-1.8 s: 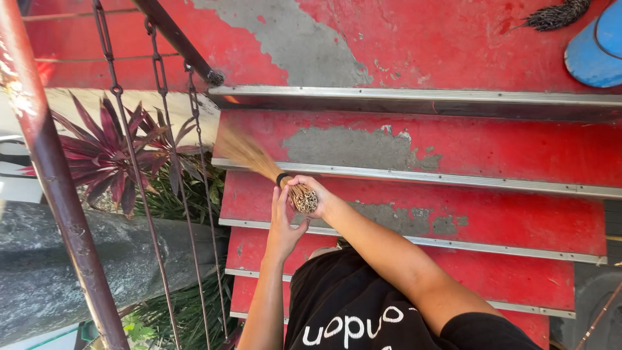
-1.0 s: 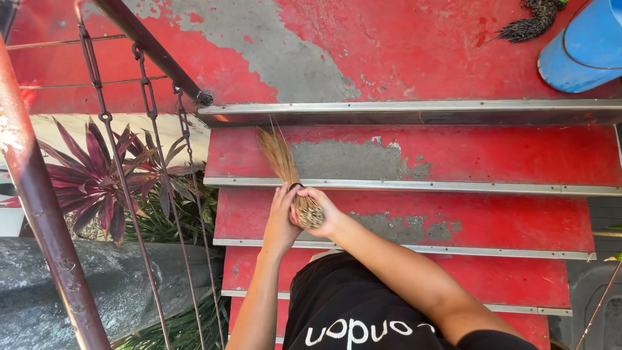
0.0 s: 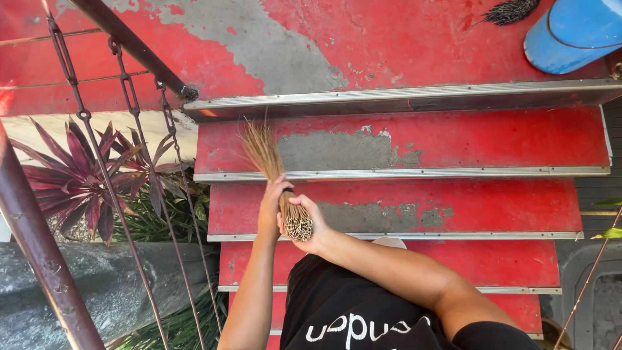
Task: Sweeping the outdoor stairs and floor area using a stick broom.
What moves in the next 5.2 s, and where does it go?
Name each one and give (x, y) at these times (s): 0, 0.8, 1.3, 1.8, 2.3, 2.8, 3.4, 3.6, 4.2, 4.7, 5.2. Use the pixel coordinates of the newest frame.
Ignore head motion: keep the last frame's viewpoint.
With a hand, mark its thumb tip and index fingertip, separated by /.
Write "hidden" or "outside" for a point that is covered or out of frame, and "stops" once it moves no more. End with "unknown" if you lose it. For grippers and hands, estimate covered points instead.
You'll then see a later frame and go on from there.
stick broom with black band: (278, 182) (293, 192) (345, 189) (389, 191) (443, 199) (469, 206) (487, 203) (486, 194) (554, 200) (578, 202) (610, 199)
left hand: (284, 191)/(293, 186) (297, 201)/(305, 193) (345, 206)/(357, 193) (399, 208)/(407, 202) (443, 234)/(463, 209) (476, 249)/(497, 223) (484, 247)/(509, 224) (490, 231)/(510, 211) (558, 238)/(570, 210) (587, 241)/(600, 214) (604, 241)/outside
right hand: (292, 196)/(286, 207) (308, 196)/(303, 209) (350, 211)/(350, 203) (404, 220)/(390, 210) (462, 219)/(444, 216) (480, 232)/(464, 219) (496, 230)/(483, 220) (501, 218)/(484, 210) (578, 224)/(548, 212) (597, 223)/(569, 213) (620, 221)/(595, 210)

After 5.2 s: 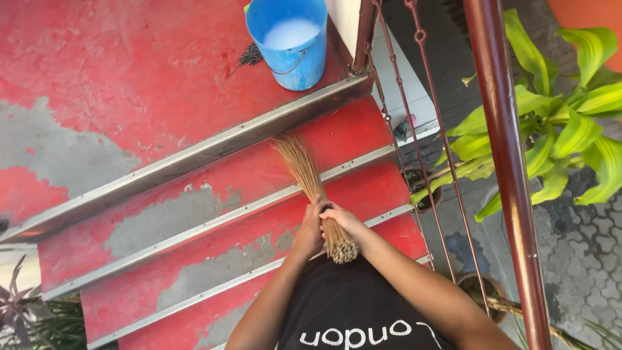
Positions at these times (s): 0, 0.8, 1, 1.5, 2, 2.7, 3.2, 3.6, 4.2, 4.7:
stick broom with black band: (317, 196) (371, 163) (360, 169) (390, 159) (416, 156) (388, 171) (379, 168) (351, 177) (328, 194) (348, 190)
left hand: (326, 234)/(328, 204) (378, 195)/(384, 170) (370, 194)/(378, 170) (398, 187)/(410, 162) (411, 190)/(428, 161) (383, 193)/(388, 179) (379, 196)/(384, 173) (354, 212)/(366, 188) (323, 241)/(323, 213) (312, 220)/(340, 233)
right hand: (320, 215)/(321, 206) (379, 176)/(375, 179) (375, 175)/(370, 182) (400, 172)/(399, 177) (415, 172)/(416, 168) (374, 187)/(388, 182) (370, 187)/(383, 180) (359, 202)/(358, 201) (324, 220)/(340, 202) (332, 224)/(352, 204)

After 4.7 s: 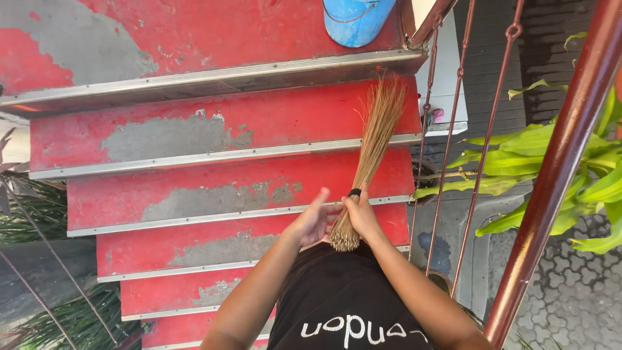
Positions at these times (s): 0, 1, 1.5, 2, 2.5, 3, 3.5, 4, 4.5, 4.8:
stick broom with black band: (365, 170) (371, 164) (348, 166) (343, 163) (304, 172) (253, 180) (247, 168) (210, 170) (169, 173) (150, 178)
left hand: (322, 188)/(343, 207) (369, 213)/(362, 210) (353, 198)/(352, 208) (339, 203)/(329, 200) (312, 207)/(294, 194) (259, 223)/(248, 201) (235, 211)/(231, 193) (209, 207)/(204, 191) (157, 214)/(165, 189) (144, 220)/(146, 201)
right hand: (341, 197)/(364, 184) (356, 171)/(360, 178) (337, 176)/(339, 183) (329, 176)/(333, 182) (296, 183)/(300, 191) (254, 188)/(257, 195) (242, 177)/(246, 185) (209, 182)/(215, 189) (173, 180)/(177, 187) (162, 185)/(165, 193)

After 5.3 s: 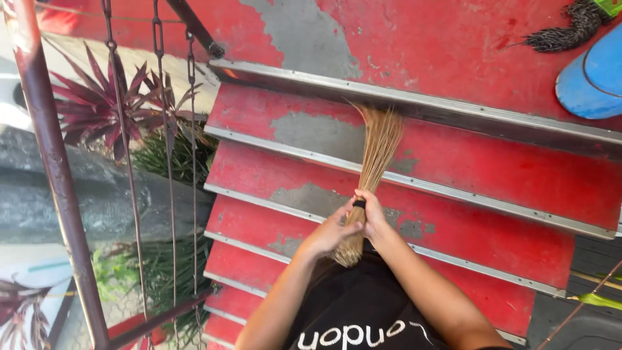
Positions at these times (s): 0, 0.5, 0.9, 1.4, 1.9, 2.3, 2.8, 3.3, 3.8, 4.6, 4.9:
stick broom with black band: (366, 185) (363, 194) (352, 183) (294, 164) (241, 160) (230, 156) (217, 154) (248, 170) (337, 183) (424, 77) (512, 3)
left hand: (369, 227)/(357, 202) (366, 232)/(351, 217) (354, 219)/(345, 203) (250, 186)/(258, 179) (186, 176)/(200, 172) (210, 166)/(223, 165) (202, 185)/(208, 176) (250, 177)/(257, 156) (342, 192)/(350, 172) (417, 102)/(429, 82) (506, 13)/(524, 11)
right hand: (358, 190)/(357, 197) (352, 201)/(354, 208) (345, 189)/(344, 198) (291, 168)/(289, 178) (238, 166)/(239, 174) (221, 163)/(221, 173) (215, 159)/(219, 168) (243, 170)/(241, 182) (350, 181)/(335, 194) (405, 61)/(436, 45) outside

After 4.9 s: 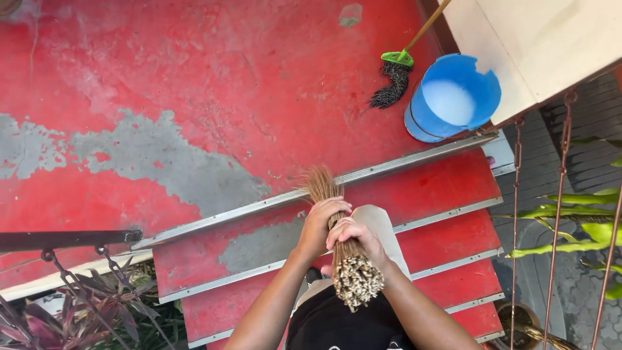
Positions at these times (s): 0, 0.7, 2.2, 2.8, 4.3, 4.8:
stick broom with black band: (340, 231) (420, 121) outside outside outside outside
left hand: (341, 215)/(350, 215) (420, 144)/(414, 127) outside outside outside outside
right hand: (321, 266)/(338, 242) (442, 165)/(436, 135) outside outside outside outside

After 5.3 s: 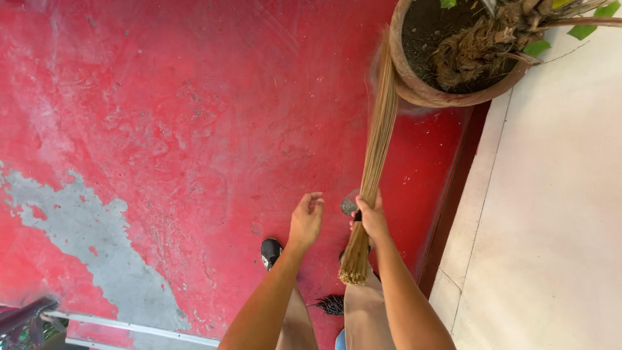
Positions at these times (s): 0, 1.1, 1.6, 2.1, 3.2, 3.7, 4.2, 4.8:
stick broom with black band: (372, 175) (365, 246) (353, 248) (403, 177) (383, 57) (369, 40) (334, 79) (326, 144)
left hand: (321, 202)/(322, 196) (327, 248)/(333, 236) (335, 239)/(343, 225) (364, 204)/(365, 190) (298, 97)/(297, 87) (302, 60)/(300, 47) (295, 94)/(296, 83) (279, 148)/(278, 134)
right hand: (358, 195)/(374, 187) (352, 262)/(360, 260) (350, 252)/(346, 271) (405, 192)/(411, 182) (374, 66)/(397, 74) (360, 64)/(365, 69) (327, 91)/(340, 87) (336, 159)/(334, 155)

